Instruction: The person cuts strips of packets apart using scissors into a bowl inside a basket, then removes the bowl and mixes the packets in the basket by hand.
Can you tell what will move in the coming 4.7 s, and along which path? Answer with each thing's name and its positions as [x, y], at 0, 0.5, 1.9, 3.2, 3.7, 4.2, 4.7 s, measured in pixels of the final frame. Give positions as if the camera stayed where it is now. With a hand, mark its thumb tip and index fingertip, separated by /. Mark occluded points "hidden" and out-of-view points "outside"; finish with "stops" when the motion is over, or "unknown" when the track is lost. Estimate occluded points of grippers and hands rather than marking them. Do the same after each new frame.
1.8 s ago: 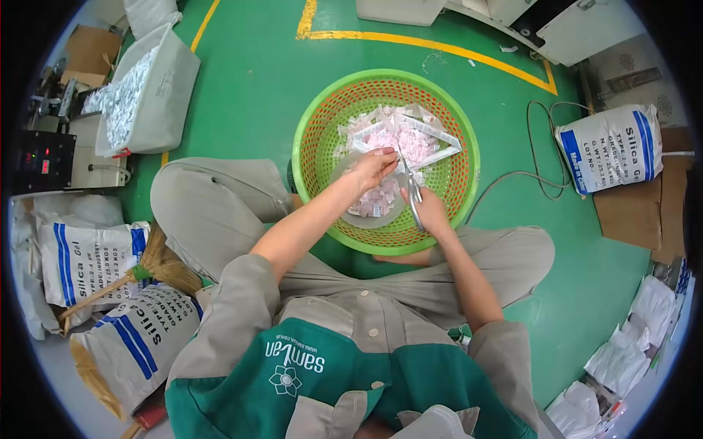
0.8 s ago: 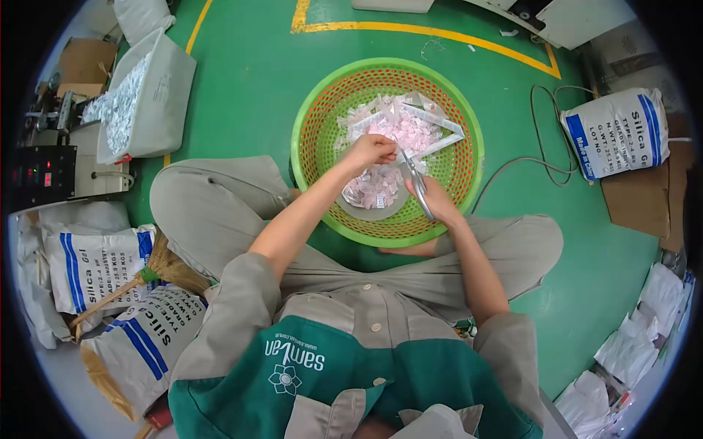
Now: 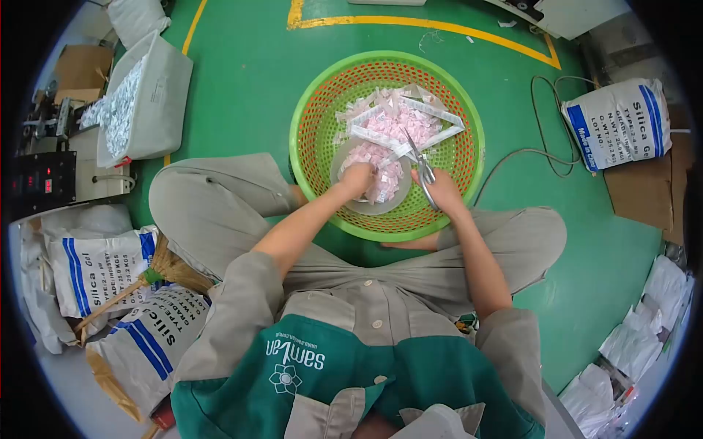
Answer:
strip of small pink-white packets: hidden [374, 157] [391, 139] [391, 136] [391, 133] hidden hidden
left hand: [373, 180]/[372, 175] [382, 149]/[384, 148] [387, 142]/[386, 135] [391, 136]/[391, 132] [382, 128]/[397, 128] [383, 175]/[377, 157] [377, 172]/[377, 166]

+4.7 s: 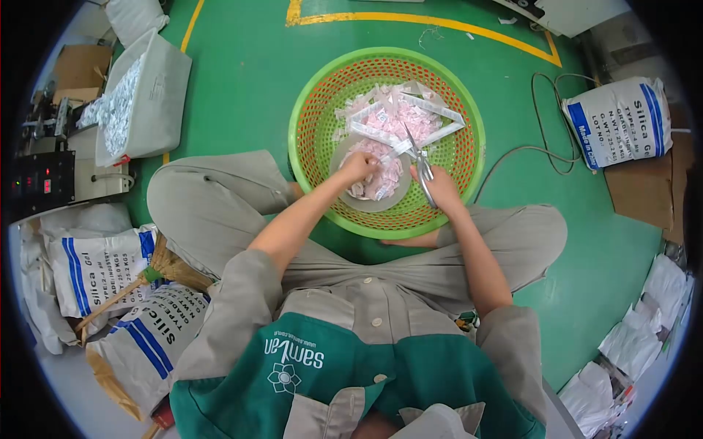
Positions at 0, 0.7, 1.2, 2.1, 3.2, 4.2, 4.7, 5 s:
left hand: [377, 169]/[377, 162] [388, 137]/[390, 131] [384, 134]/[383, 125] [379, 121]/[379, 113] [376, 171]/[374, 169] [377, 121]/[382, 118] [389, 130]/[391, 126] [392, 137]/[384, 124]
right hand: [411, 170]/[427, 180] [406, 173]/[413, 183] [409, 170]/[417, 184] [404, 174]/[420, 178] [424, 171]/[438, 171] [413, 172]/[429, 176] [406, 171]/[421, 170] [413, 164]/[428, 180]

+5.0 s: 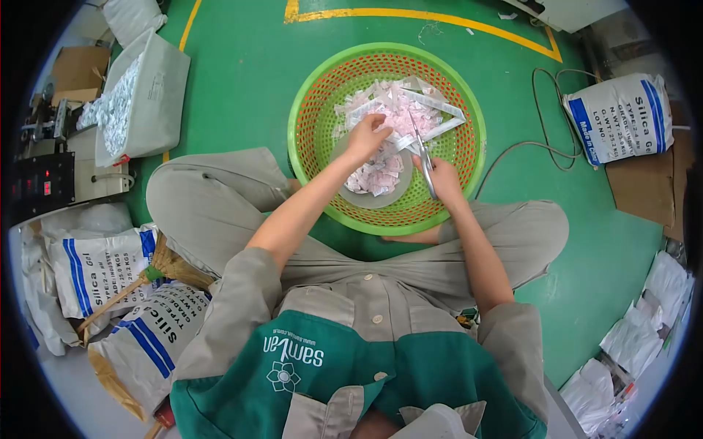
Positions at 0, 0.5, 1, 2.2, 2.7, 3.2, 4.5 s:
strip of small pink-white packets: hidden hidden [377, 145] [383, 133] [382, 130] [385, 131] [389, 135]
left hand: [392, 132]/[384, 119] [374, 180]/[377, 172] [383, 146]/[384, 138] [390, 129]/[389, 127] [389, 129]/[389, 129] [384, 127]/[391, 124] [390, 131]/[398, 128]

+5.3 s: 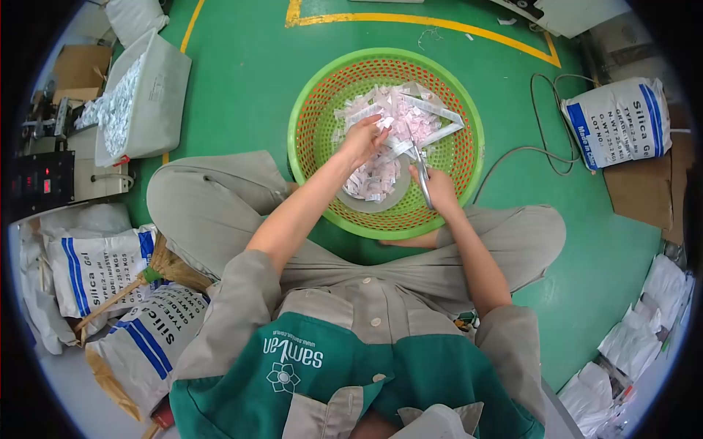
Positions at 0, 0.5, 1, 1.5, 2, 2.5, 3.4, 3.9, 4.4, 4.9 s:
metal scissors: [421, 165] [416, 162] [415, 162] [417, 160] [418, 160] [420, 162] [404, 168] [420, 157] [420, 162] [416, 166]
left hand: [382, 127]/[380, 117] [389, 128]/[389, 125] [384, 129]/[386, 119] [387, 127]/[387, 124] [393, 161]/[385, 144] [374, 191]/[370, 189] [382, 134]/[379, 131] [379, 182]/[373, 161] [378, 167]/[376, 154] [381, 154]/[386, 149]
right hand: [410, 170]/[423, 185] [408, 169]/[421, 183] [407, 169]/[421, 179] [406, 174]/[423, 176] [411, 169]/[427, 179] [413, 174]/[430, 175] [396, 178]/[414, 181] [410, 167]/[426, 179] [411, 171]/[428, 178] [408, 177]/[423, 183]

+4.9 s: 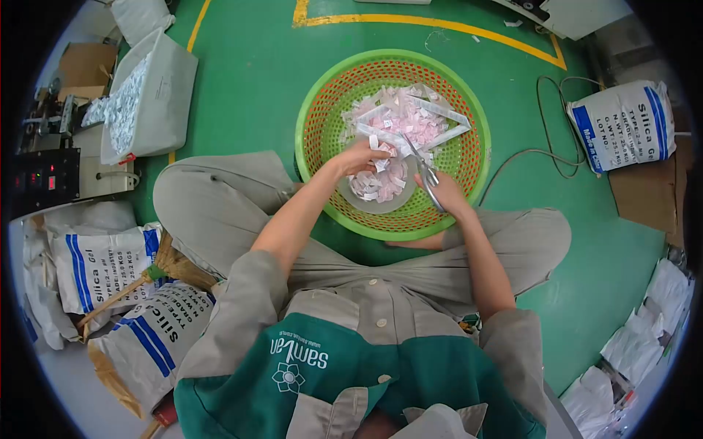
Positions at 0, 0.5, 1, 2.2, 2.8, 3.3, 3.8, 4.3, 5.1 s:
strip of small pink-white packets: [379, 151] [383, 142] [385, 140] [383, 135] [396, 147] [388, 133] [392, 133] [387, 127] [402, 132]
left hand: [389, 155]/[393, 150] [395, 140]/[395, 135] [388, 130]/[394, 132] [389, 135]/[392, 129] [397, 135]/[399, 133] [383, 126]/[381, 117] [390, 130]/[394, 122] [400, 136]/[400, 136] [399, 136]/[397, 132]

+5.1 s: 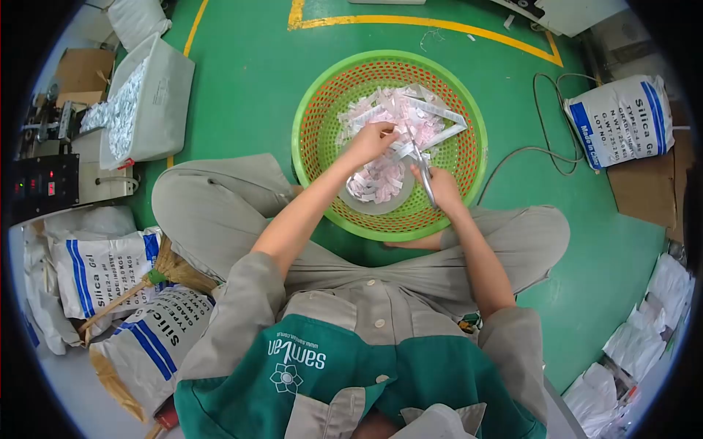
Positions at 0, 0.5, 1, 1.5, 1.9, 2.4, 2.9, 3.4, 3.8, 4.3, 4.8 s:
strip of small pink-white packets: hidden hidden [378, 143] [385, 144] [382, 132] [391, 131] [394, 138] [397, 141] hidden hidden hidden
left hand: [395, 137]/[393, 133] [372, 192]/[367, 178] [383, 145]/[386, 145] [391, 152]/[392, 150] [390, 138]/[391, 136] [388, 131]/[392, 134] [392, 140]/[396, 137] [392, 136]/[394, 136] [383, 193]/[376, 164] [380, 162]/[380, 158] [394, 148]/[387, 142]

